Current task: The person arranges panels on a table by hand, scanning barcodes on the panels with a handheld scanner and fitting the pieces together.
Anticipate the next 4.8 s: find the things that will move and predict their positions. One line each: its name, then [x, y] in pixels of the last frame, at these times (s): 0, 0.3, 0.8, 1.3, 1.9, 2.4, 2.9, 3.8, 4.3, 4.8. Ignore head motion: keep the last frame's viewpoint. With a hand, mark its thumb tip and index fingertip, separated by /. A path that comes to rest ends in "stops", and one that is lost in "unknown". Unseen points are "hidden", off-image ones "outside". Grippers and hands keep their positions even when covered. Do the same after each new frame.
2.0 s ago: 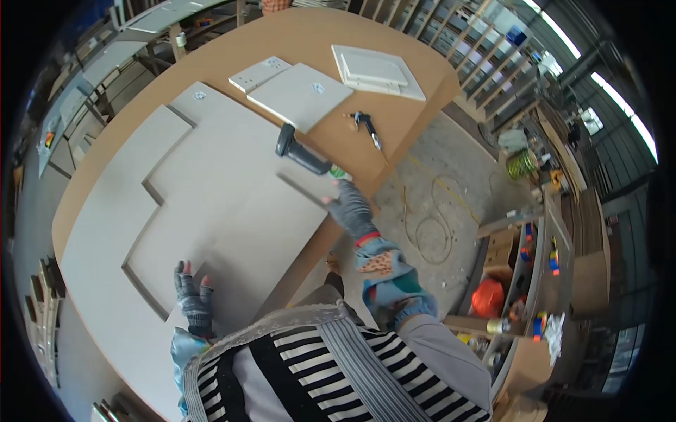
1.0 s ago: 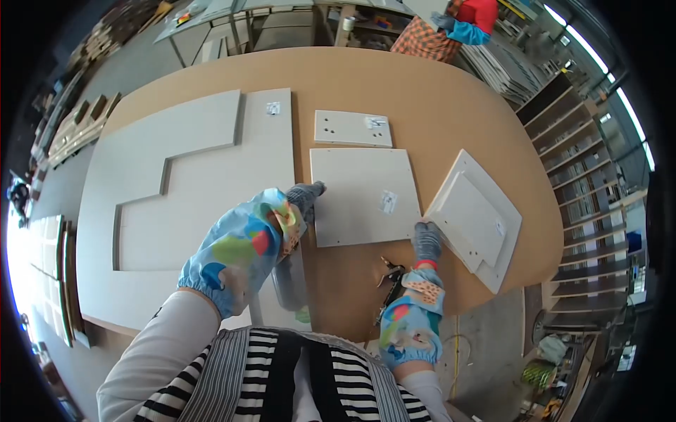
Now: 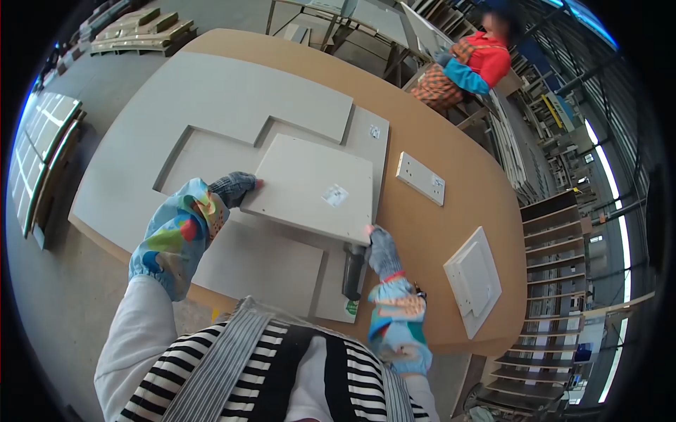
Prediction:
large square grey panel: [314, 188] [305, 175] [299, 176] [296, 176] [294, 176] [325, 183] [295, 182] [325, 188] stops
small rectangular grey panel: [478, 276] [478, 276] [478, 276] [478, 276] [473, 277] [479, 276] [458, 217] [223, 174] [212, 167] [212, 171]
handheld barcode scanner: [353, 269] [353, 269] [359, 261] [404, 247] [406, 251] [406, 251] [406, 251] [406, 251] [406, 251] [417, 242]
left hand: [262, 180]/[263, 186] [256, 167]/[252, 173] [239, 168]/[241, 171] [245, 161]/[244, 165] [237, 160]/[234, 167] [275, 175]/[263, 176] [242, 174]/[238, 178] [189, 197]/[169, 183] [202, 196]/[181, 180] [236, 216]/[229, 189]
right hand: [369, 225]/[359, 228] [349, 217]/[349, 221] [361, 264]/[381, 258] [392, 262]/[408, 259] [472, 308]/[475, 316] [481, 309]/[485, 309] [464, 256]/[459, 246] [258, 191]/[255, 191] [241, 188]/[251, 189] [403, 224]/[407, 220]

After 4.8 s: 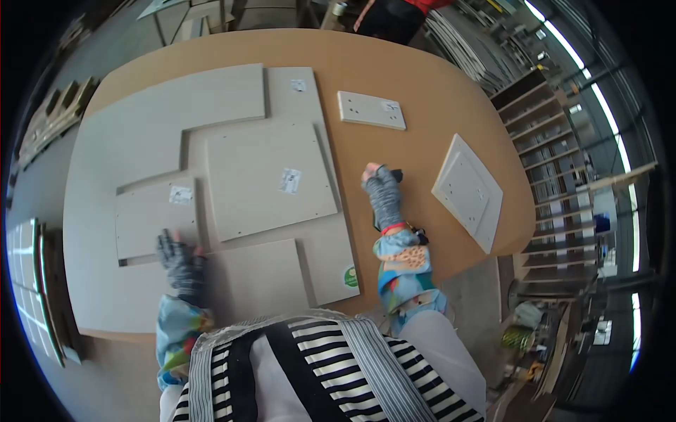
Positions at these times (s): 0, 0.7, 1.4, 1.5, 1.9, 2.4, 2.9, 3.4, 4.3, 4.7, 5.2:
narrow panel with drilled holes: [371, 110] [350, 103] [355, 69] [352, 62] [364, 114] [356, 62] [289, 97] stops
left hand: [198, 250]/[176, 230] [249, 235]/[228, 209] [249, 234]/[226, 210] [248, 235]/[226, 209] [247, 235]/[225, 210] [247, 236]/[226, 210] [247, 236]/[224, 212] [248, 237]/[223, 210] [248, 225]/[230, 201] [293, 292]/[300, 265] [297, 313]/[304, 280]
right hand: [364, 175]/[367, 167] [374, 107]/[390, 108] [386, 41]/[387, 40] [369, 45]/[373, 37] [376, 142]/[372, 127] [385, 54]/[386, 50] [287, 83]/[296, 69] [303, 145]/[314, 124] [353, 234]/[369, 215] [453, 295]/[456, 291] [466, 227]/[477, 219]

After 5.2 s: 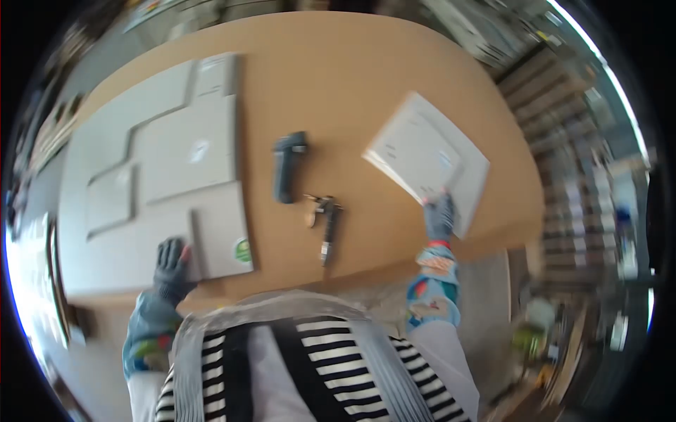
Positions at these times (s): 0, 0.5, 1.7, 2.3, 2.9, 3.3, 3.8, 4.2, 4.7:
left hand: [196, 282]/[188, 246] [142, 277]/[128, 285] [123, 275]/[113, 290] [120, 273]/[108, 287] [162, 195]/[144, 185] [161, 195]/[146, 186] [159, 196]/[144, 188] [158, 199]/[147, 193] [159, 202]/[140, 199]
right hand: [424, 200]/[441, 190] [423, 194]/[438, 183] [431, 189]/[437, 182] [413, 209]/[436, 197] [405, 213]/[432, 202] [408, 211]/[432, 203] [230, 202]/[235, 176] [227, 201]/[235, 173] [220, 212]/[228, 182]

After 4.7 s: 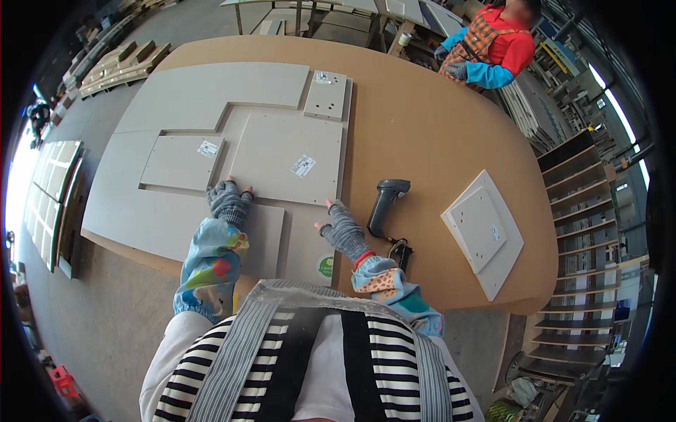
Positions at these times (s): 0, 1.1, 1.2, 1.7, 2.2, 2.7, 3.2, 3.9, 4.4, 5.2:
large square grey panel: [287, 157] [288, 156] [289, 158] [288, 155] [289, 156] [289, 155] [289, 156] [276, 153] stops
right hand: [318, 225]/[332, 200] [322, 238]/[333, 205] [320, 238]/[330, 205] [320, 238]/[332, 205] [313, 262]/[323, 232] [303, 291]/[304, 258] [313, 261]/[321, 234] [305, 220]/[313, 190] stops

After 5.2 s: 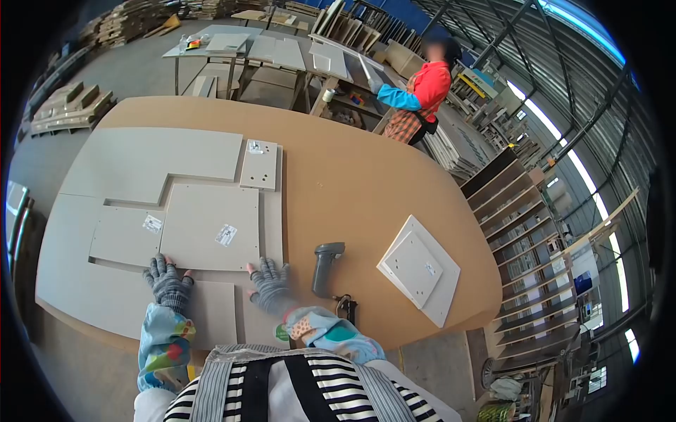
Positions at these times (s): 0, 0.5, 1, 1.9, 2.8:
large square grey panel: [211, 227] [212, 228] [212, 225] [221, 224] [225, 228]
left hand: [187, 275]/[164, 257] [189, 254]/[170, 237] [190, 221]/[171, 204] [204, 219]/[185, 203] [205, 220]/[193, 205]
right hand: [251, 292]/[252, 263] [252, 290]/[253, 263] [256, 294]/[257, 268] [260, 289]/[271, 262] [260, 286]/[271, 260]

